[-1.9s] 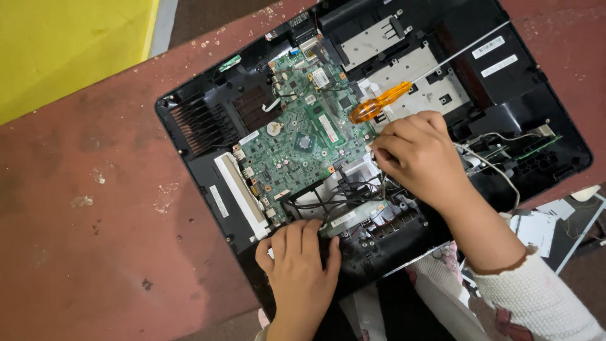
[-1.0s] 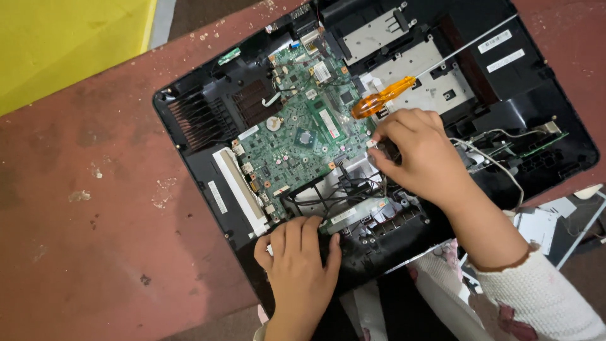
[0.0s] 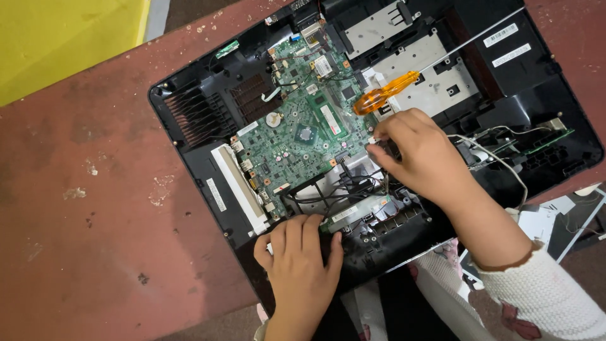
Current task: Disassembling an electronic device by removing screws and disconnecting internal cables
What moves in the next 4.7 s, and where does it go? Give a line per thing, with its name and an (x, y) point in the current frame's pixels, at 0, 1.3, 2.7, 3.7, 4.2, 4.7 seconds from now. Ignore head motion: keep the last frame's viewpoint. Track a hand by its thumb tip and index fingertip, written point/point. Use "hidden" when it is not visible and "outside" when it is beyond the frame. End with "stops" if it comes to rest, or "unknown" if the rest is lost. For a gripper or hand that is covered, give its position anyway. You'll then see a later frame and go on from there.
left hand: (337, 234)/(319, 218) (337, 234)/(319, 219) (339, 237)/(315, 216) (359, 128)/(361, 138) (364, 145)/(359, 132) (366, 139)/(361, 134)
right hand: (367, 149)/(377, 138) (372, 144)/(379, 143) (390, 138)/(371, 136) (378, 141)/(383, 137) stops

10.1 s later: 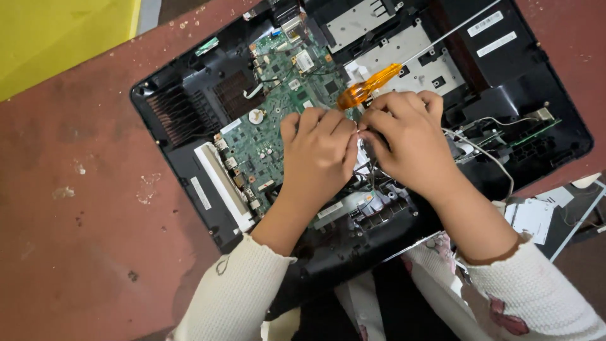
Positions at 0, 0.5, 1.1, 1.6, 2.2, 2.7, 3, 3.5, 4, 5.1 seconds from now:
left hand: (353, 133)/(350, 134) (351, 134)/(350, 135) (318, 114)/(326, 109) (297, 121)/(325, 101) (299, 134)/(307, 130) (298, 141)/(325, 128) (359, 136)/(347, 132) (367, 133)/(347, 139) (363, 131)/(343, 144) (196, 112)/(204, 110)
right hand: (364, 136)/(369, 129) (365, 132)/(368, 132) (364, 136)/(363, 129) (372, 134)/(359, 127) (478, 103)/(464, 96) (413, 208)/(407, 195) (391, 222)/(383, 212) (389, 227)/(382, 217) (389, 229)/(382, 221) (384, 231)/(380, 220)

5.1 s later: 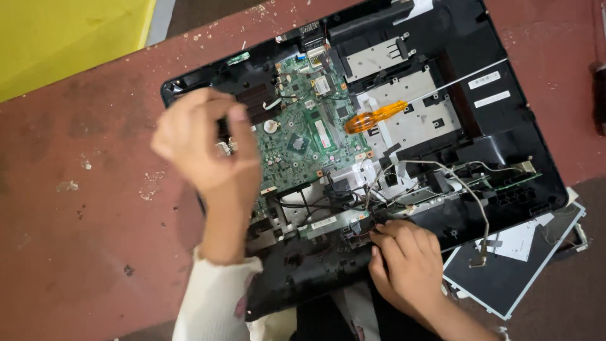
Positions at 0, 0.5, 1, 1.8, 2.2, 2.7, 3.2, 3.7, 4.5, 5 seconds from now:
left hand: (231, 110)/(235, 109) (213, 177)/(217, 180) (296, 48)/(285, 1) (295, 46)/(290, 31) (298, 51)/(289, 28) (297, 52)/(288, 40) (297, 48)/(286, 44) (302, 56)/(292, 33) (306, 61)/(292, 35) (300, 57)/(294, 34)
right hand: (375, 247)/(372, 235) (394, 217)/(391, 206) (332, 72)/(320, 52) (327, 70)/(309, 48) (322, 70)/(304, 39) (326, 73)/(298, 61) (322, 72)/(301, 48) (320, 72)/(300, 48) (322, 70)/(303, 55) (322, 70)/(303, 48)

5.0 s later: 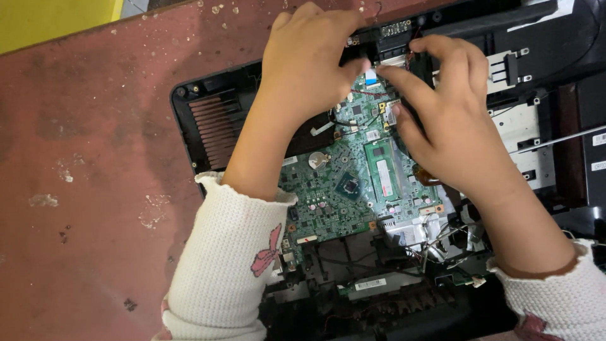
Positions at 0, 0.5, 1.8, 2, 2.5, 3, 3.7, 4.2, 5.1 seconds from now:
left hand: (364, 64)/(361, 28) (366, 68)/(364, 25) (367, 76)/(363, 27) (369, 77)/(362, 26) (368, 62)/(361, 29) (370, 72)/(362, 24) (355, 60)/(359, 37) (367, 54)/(355, 35) (369, 70)/(356, 33)
right hand: (405, 105)/(384, 70) (408, 103)/(383, 69) (408, 110)/(388, 81) (408, 109)/(391, 78) (407, 110)/(387, 77) (405, 110)/(386, 87) (407, 118)/(399, 67) (400, 117)/(394, 70) (401, 117)/(390, 80)

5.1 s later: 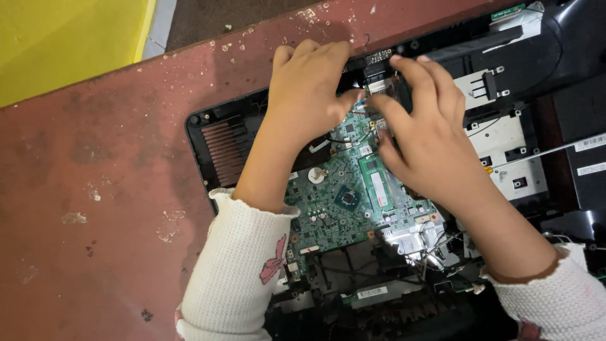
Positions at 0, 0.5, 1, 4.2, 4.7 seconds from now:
orange-handled screwdriver: (484, 170) (484, 170) (484, 170) hidden outside
right hand: (387, 134)/(374, 102) (388, 135)/(366, 100) (416, 131)/(385, 135) outside outside

